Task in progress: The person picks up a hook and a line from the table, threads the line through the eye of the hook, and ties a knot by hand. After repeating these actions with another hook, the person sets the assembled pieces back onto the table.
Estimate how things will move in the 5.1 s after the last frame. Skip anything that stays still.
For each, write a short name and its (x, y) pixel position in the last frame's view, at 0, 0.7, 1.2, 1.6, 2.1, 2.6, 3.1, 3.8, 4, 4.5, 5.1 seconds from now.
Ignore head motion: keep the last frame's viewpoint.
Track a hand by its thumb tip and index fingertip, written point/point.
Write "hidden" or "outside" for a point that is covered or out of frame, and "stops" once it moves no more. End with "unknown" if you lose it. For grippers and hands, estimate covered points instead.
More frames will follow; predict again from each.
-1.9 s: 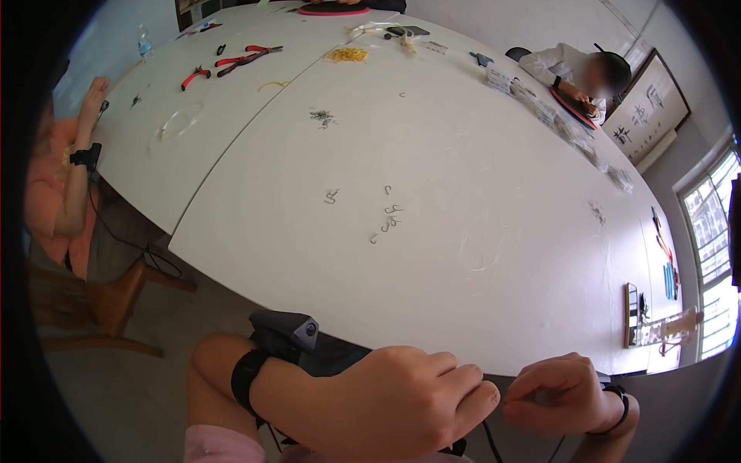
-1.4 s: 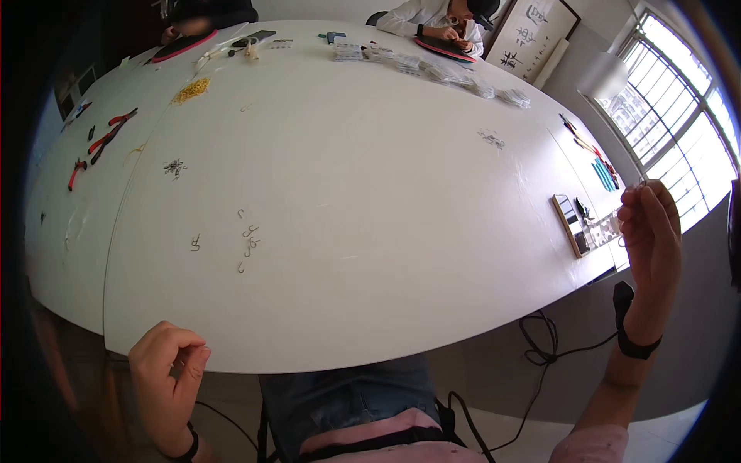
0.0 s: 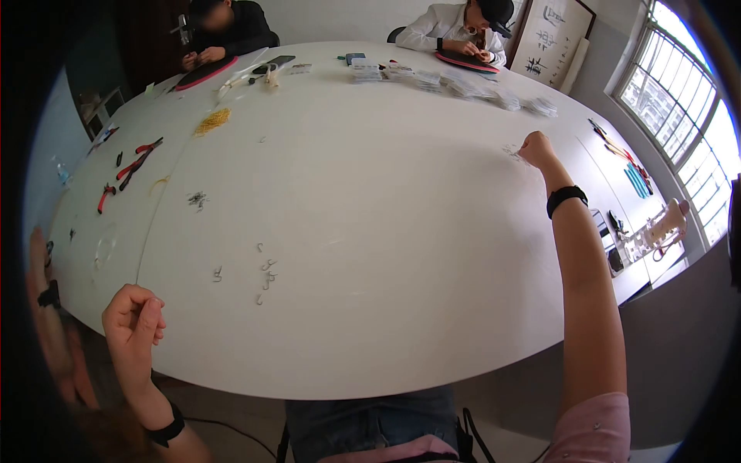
left hand: (152, 298)/(154, 311) (144, 207)/(146, 228) (182, 200)/(185, 210) unknown
right hand: (521, 151)/(524, 149) (543, 130)/(547, 135) unknown

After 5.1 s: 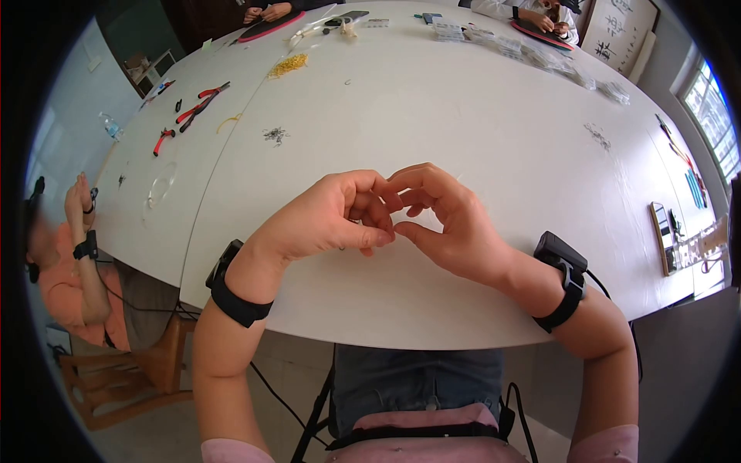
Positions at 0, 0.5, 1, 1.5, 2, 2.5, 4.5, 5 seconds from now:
small dark fishing hook: hidden (391, 232) (390, 211) (402, 191) (432, 146) (438, 140) hidden hidden
left hand: (391, 238)/(397, 210) (388, 242)/(388, 206) (386, 215)/(384, 188) (375, 220)/(376, 208) (373, 238)/(375, 234) (393, 249)/(397, 237) (386, 240)/(388, 241) unknown
right hand: (401, 226)/(395, 194) (403, 234)/(389, 208) (408, 216)/(407, 212) (417, 195)/(418, 198) (448, 148)/(447, 159) (453, 144)/(452, 153) unknown

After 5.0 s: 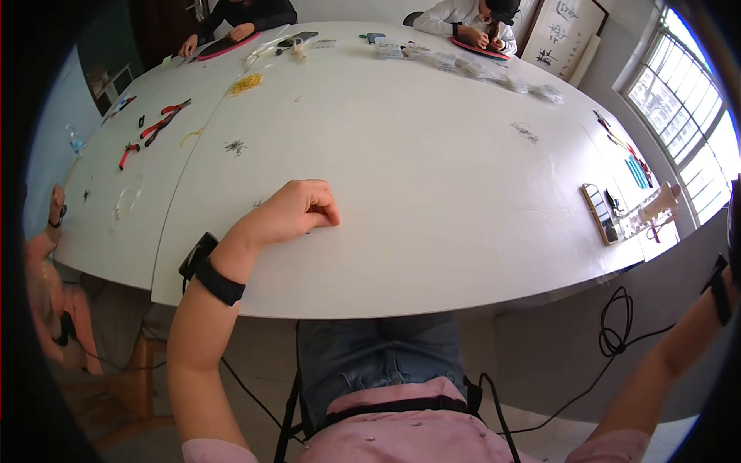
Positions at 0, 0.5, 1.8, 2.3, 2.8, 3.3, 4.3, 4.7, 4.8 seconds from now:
small dark fishing hook: hidden hidden hidden (514, 164) (387, 158) (391, 168) stops

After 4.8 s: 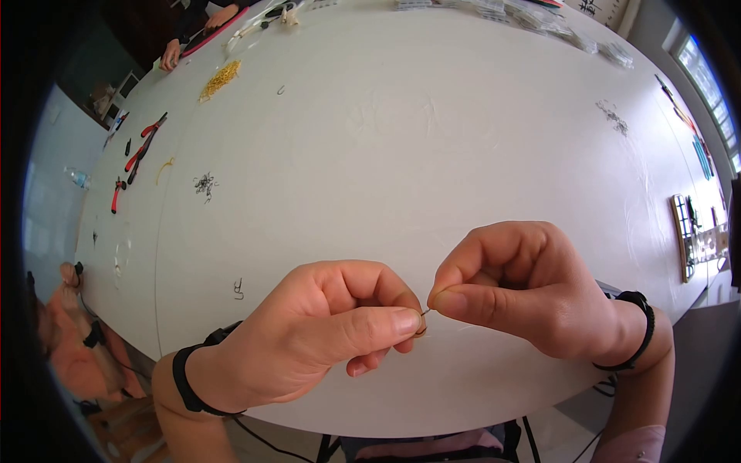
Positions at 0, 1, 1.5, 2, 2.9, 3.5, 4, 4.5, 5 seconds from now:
small dark fishing hook: (423, 315) (425, 319) (424, 311) (427, 326) (422, 301) (421, 299) (423, 305) (420, 300) (426, 315)
clear fishing line: hidden (433, 283) (442, 294) (429, 315) (484, 276) (433, 301) (441, 294) (467, 275) (484, 281)
left hand: (409, 317)/(415, 328) (410, 316)/(406, 335) (411, 310)/(410, 327) (416, 322)/(415, 328) (409, 297)/(409, 318) (407, 297)/(406, 308) (407, 301)/(406, 321) (403, 293)/(403, 319) (416, 299)/(422, 324)
right hand: (446, 302)/(440, 301) (449, 275)/(455, 278) (472, 299)/(451, 272) (440, 321)/(441, 311) (445, 301)/(438, 284) (445, 308)/(452, 300) (450, 299)/(451, 281) (469, 300)/(439, 260) (437, 308)/(440, 300)

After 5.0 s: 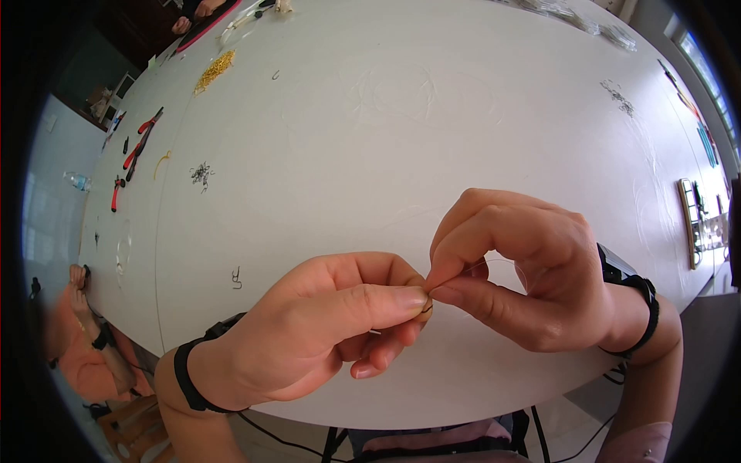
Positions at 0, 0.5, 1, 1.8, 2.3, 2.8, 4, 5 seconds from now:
small dark fishing hook: (428, 300) (427, 301) (427, 290) (430, 292) (425, 283) (426, 281) (424, 304) (415, 304)
clear fishing line: (492, 260) (490, 256) (487, 253) (451, 266) (438, 265) (439, 264) (431, 295) (425, 292)
left hand: (417, 281)/(425, 310) (412, 291)/(412, 302) (406, 280)/(421, 312) (413, 288)/(419, 310) (406, 277)/(414, 304) (407, 274)/(414, 302) (406, 308)/(408, 310) (403, 283)/(411, 305)
right hand: (441, 292)/(444, 282) (443, 292)/(440, 281) (455, 273)/(450, 269) (466, 251)/(466, 255) (453, 272)/(443, 257) (452, 263)/(446, 261) (444, 297)/(445, 292) (439, 306)/(430, 288)

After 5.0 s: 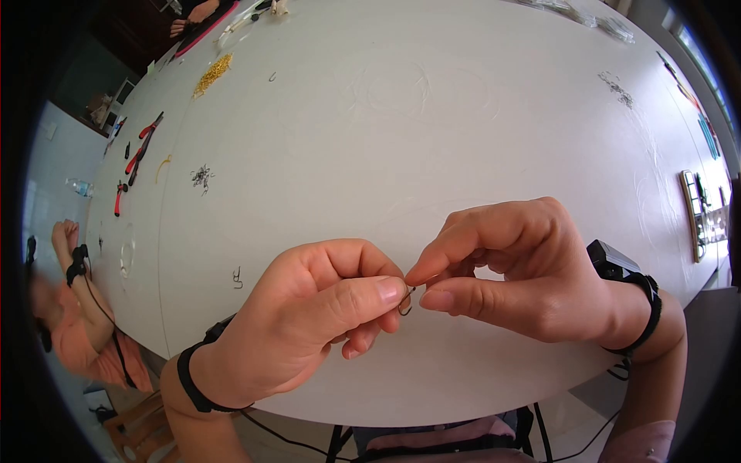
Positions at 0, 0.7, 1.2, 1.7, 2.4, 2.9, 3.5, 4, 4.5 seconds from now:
small dark fishing hook: (406, 299) (398, 273) (385, 260) (413, 291) (415, 286) (408, 301) (411, 300) (387, 264) (269, 180)
clear fishing line: (417, 286) (432, 237) (420, 237) (418, 289) (422, 285) (417, 291) (424, 276) (417, 260) (475, 118)
left hand: (392, 277)/(403, 300) (378, 267)/(377, 298) (359, 254)/(367, 290) (391, 282)/(401, 315) (397, 277)/(395, 303) (394, 295)/(390, 322) (395, 294)/(393, 324) (365, 260)/(360, 290) (257, 184)/(266, 213)
right hand: (431, 301)/(421, 282) (454, 232)/(457, 235) (504, 190)/(471, 131) (431, 295)/(427, 281) (440, 289)/(435, 286) (440, 294)/(438, 290) (446, 274)/(450, 273) (466, 223)/(432, 202) unknown

